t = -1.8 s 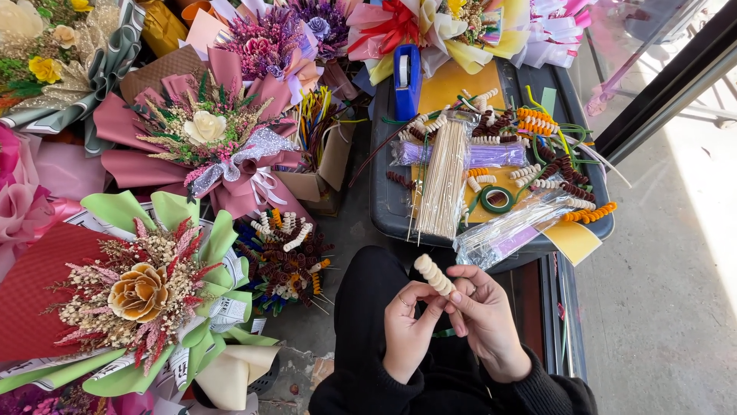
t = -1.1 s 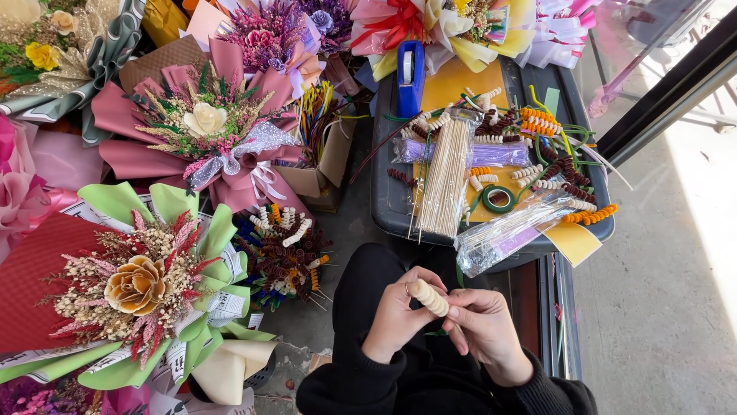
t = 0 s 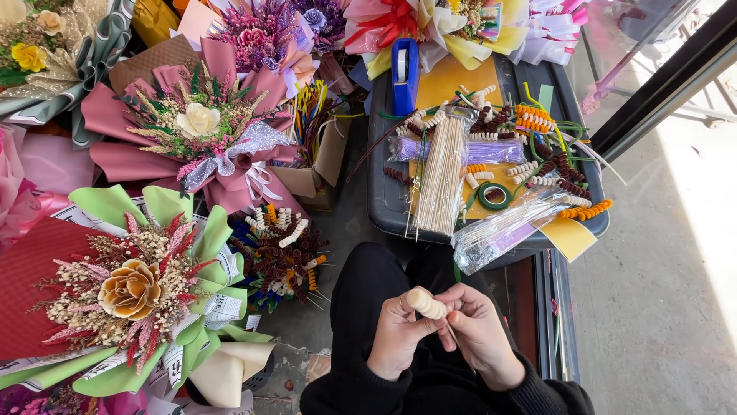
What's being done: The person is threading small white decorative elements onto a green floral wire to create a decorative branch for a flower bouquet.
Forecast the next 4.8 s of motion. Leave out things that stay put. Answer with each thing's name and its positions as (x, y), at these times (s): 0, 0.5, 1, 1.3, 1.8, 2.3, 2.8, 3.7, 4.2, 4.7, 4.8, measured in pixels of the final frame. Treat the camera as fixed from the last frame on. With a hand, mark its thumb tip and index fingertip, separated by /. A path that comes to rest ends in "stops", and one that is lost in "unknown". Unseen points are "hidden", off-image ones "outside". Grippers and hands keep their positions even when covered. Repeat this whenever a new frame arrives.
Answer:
cream pipe-cleaner coil on a wooden stick: (427, 304) (408, 300) (410, 302) (415, 313) (413, 325) (420, 330) (401, 317) (407, 292) (406, 289) stops
left hand: (449, 318)/(446, 314) (439, 308)/(430, 303) (440, 317)/(434, 296) (444, 328)/(436, 324) (446, 328)/(440, 319) (449, 336)/(444, 330) (433, 327)/(411, 313) (430, 307)/(429, 306) (430, 305)/(423, 305) stops
right hand: (450, 314)/(437, 305) (446, 323)/(446, 321) (439, 319)/(435, 309) (442, 330)/(440, 321) (428, 323)/(430, 295) (444, 324)/(432, 310) (438, 328)/(443, 305) (434, 319)/(432, 315) (433, 313)/(432, 311) (429, 310)/(426, 319) (431, 309)/(427, 314)

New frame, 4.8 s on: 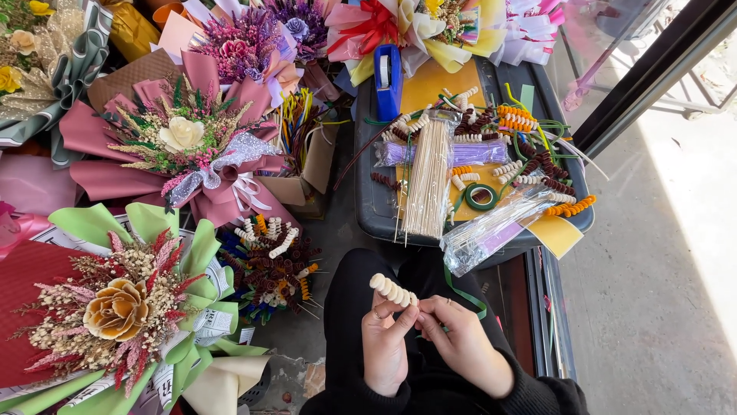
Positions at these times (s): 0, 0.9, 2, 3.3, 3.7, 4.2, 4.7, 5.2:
cream pipe-cleaner coil on a wooden stick: (394, 290) (393, 325) (395, 339) (407, 329) (393, 312) (405, 303) (375, 267) (381, 254)
left hand: (416, 308)/(409, 308) (424, 326)/(413, 316) (365, 371)/(415, 297) (411, 374)/(417, 301) (423, 322)/(421, 313) (435, 319)/(437, 309) (394, 283)/(395, 275) (395, 282)/(405, 276)
right hand: (419, 315)/(416, 320) (428, 323)/(421, 332) (431, 336)/(426, 337) (436, 328)/(431, 338) (426, 324)/(418, 322) (434, 312)/(442, 313) (454, 207)/(452, 211) (446, 209)/(453, 209)

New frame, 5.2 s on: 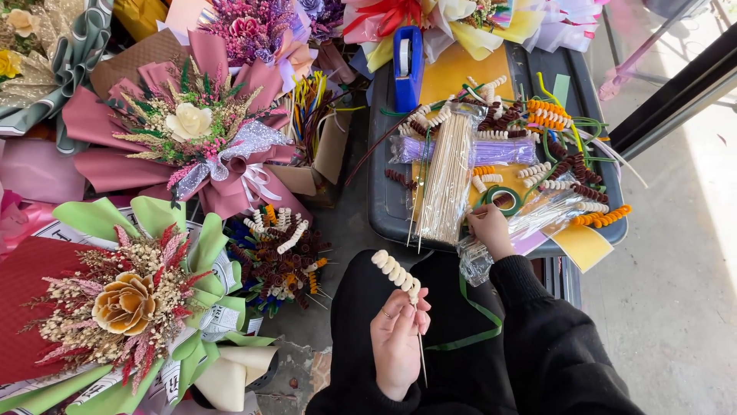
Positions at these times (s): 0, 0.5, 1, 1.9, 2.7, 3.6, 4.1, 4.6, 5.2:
cream pipe-cleaner coil on a wooden stick: (397, 274) (416, 300) (411, 279) (404, 275) (423, 289) (428, 301) (443, 315) (431, 311) (426, 320)
cream pipe-cleaner coil: (468, 214) (469, 215) (476, 217) (460, 232) (470, 287) (480, 298) (477, 294) (472, 306) (473, 319)
left hand: (411, 307)/(422, 301) (428, 309)/(430, 303) (424, 305)/(433, 309) (419, 302)/(427, 294) (430, 310)/(438, 310) (438, 316)/(433, 312) (447, 323)/(446, 322) (436, 319)/(437, 321) (431, 318)/(439, 323)
right hand: (468, 214)/(475, 214) (468, 213)/(474, 215) (476, 206)/(483, 201) (459, 253)/(449, 240) (442, 308)/(447, 305) (453, 313)/(453, 317) (460, 319)/(458, 312) (457, 332)/(452, 320) (445, 330)/(442, 325)

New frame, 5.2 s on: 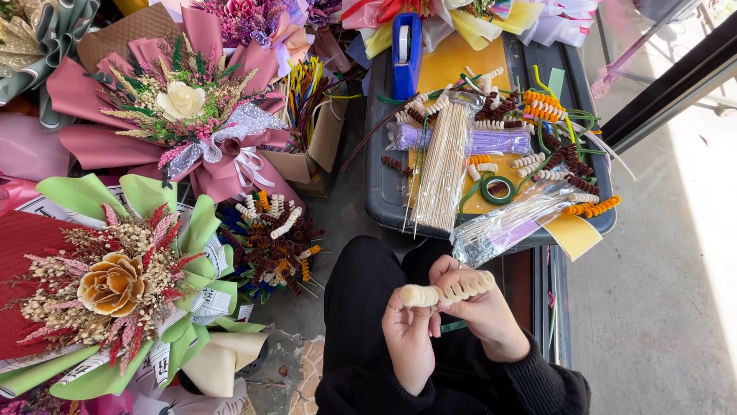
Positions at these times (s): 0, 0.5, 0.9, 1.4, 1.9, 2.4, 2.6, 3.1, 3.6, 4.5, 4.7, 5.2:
cream pipe-cleaner coil on a wooden stick: (419, 296) (418, 284) (417, 286) (412, 285) (410, 292) (405, 285) (409, 281) (422, 296) (443, 339) (420, 269) (417, 271) (412, 276)
cream pipe-cleaner coil: (468, 287) (465, 279) (463, 279) (460, 280) (456, 279) (452, 275) (455, 270) (461, 276) (471, 300) (468, 270) (465, 269) (455, 268)
left hand: (424, 295)/(431, 300) (425, 305)/(432, 298) (430, 300)/(435, 283) (453, 309)/(436, 276) (438, 304)/(422, 282) (421, 305)/(422, 307) (420, 300)/(427, 305) (434, 308)/(430, 318) (449, 345)/(452, 345) (434, 305)/(429, 299) (442, 304)/(433, 297) (428, 301)/(427, 292)
right hand: (438, 303)/(435, 299) (437, 294)/(435, 294) (434, 296)/(432, 292) (435, 296)/(426, 296) (432, 297)/(427, 296) (427, 289)/(424, 290) (432, 286)/(426, 289) (440, 298)/(433, 302) (441, 342)/(447, 327) (440, 284)/(438, 291) (438, 282)/(437, 286) (431, 285)/(423, 281)

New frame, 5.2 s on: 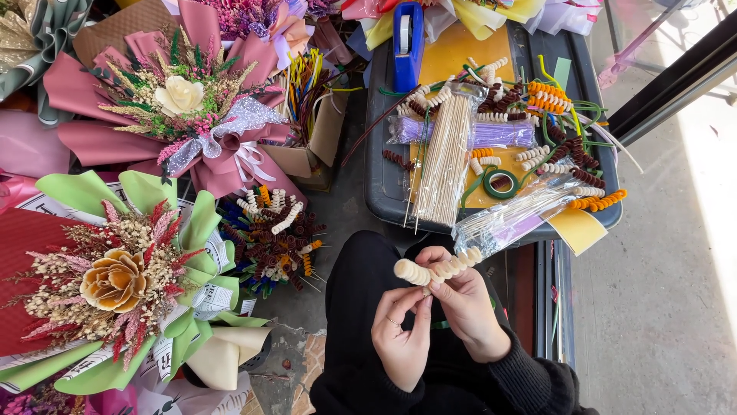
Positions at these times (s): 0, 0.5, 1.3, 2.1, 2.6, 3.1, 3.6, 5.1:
cream pipe-cleaner coil on a wooden stick: (412, 272) (414, 284) (409, 284) (378, 284) (369, 279) (378, 266) (377, 276) (385, 274)
cream pipe-cleaner coil: (456, 264) (455, 269) (448, 268) (426, 278) (410, 261) (420, 251) (417, 257) (426, 257)
green floral tape strip: (441, 325) (441, 325) (441, 325) (441, 325) (477, 289) (445, 296) (445, 299) (438, 294)
left hand: (428, 297)/(427, 289) (432, 304)/(428, 303) (425, 296)/(418, 283) (400, 300)/(409, 287) (390, 290)/(398, 285) (439, 314)/(432, 292) (437, 308)/(438, 307) (440, 314)/(436, 305)
right hand: (431, 281)/(424, 278) (433, 290)/(426, 288) (428, 296)/(420, 279) (516, 280)/(507, 274) (442, 328)/(444, 324) (451, 300)/(449, 295) (446, 302)/(450, 307) (446, 305)/(447, 312)

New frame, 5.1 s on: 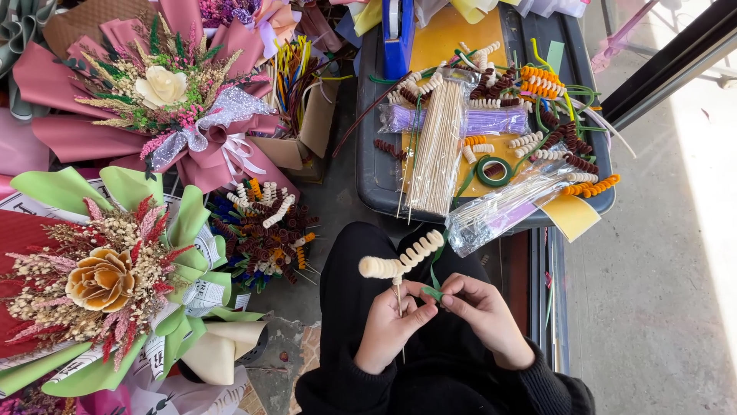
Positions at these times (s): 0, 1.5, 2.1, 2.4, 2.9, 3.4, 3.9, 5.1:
cream pipe-cleaner coil on a wooden stick: (380, 267) (389, 273) (381, 269) (392, 263) (417, 261) (443, 252) (438, 273) (417, 273)
cream pipe-cleaner coil: (421, 249) (431, 251) (414, 242) (428, 242) (418, 231) (405, 233) (412, 242) (433, 246)
green floral tape strip: (434, 292) (434, 289) (434, 291) (434, 283) (437, 284) (420, 277) (447, 252) (447, 260)
left hand: (436, 306)/(433, 298) (440, 305)/(433, 307) (431, 297)/(428, 299) (428, 299)/(415, 265) (405, 272)/(410, 265) (409, 278)/(416, 270) (409, 277)/(415, 280) (412, 283)/(419, 279)
right hand: (442, 297)/(444, 304) (442, 287)/(442, 293) (444, 289)/(440, 295) (442, 292)/(441, 294) (444, 280)/(443, 285) (431, 274)/(429, 273) (430, 279)/(431, 280) (427, 284)/(427, 286)

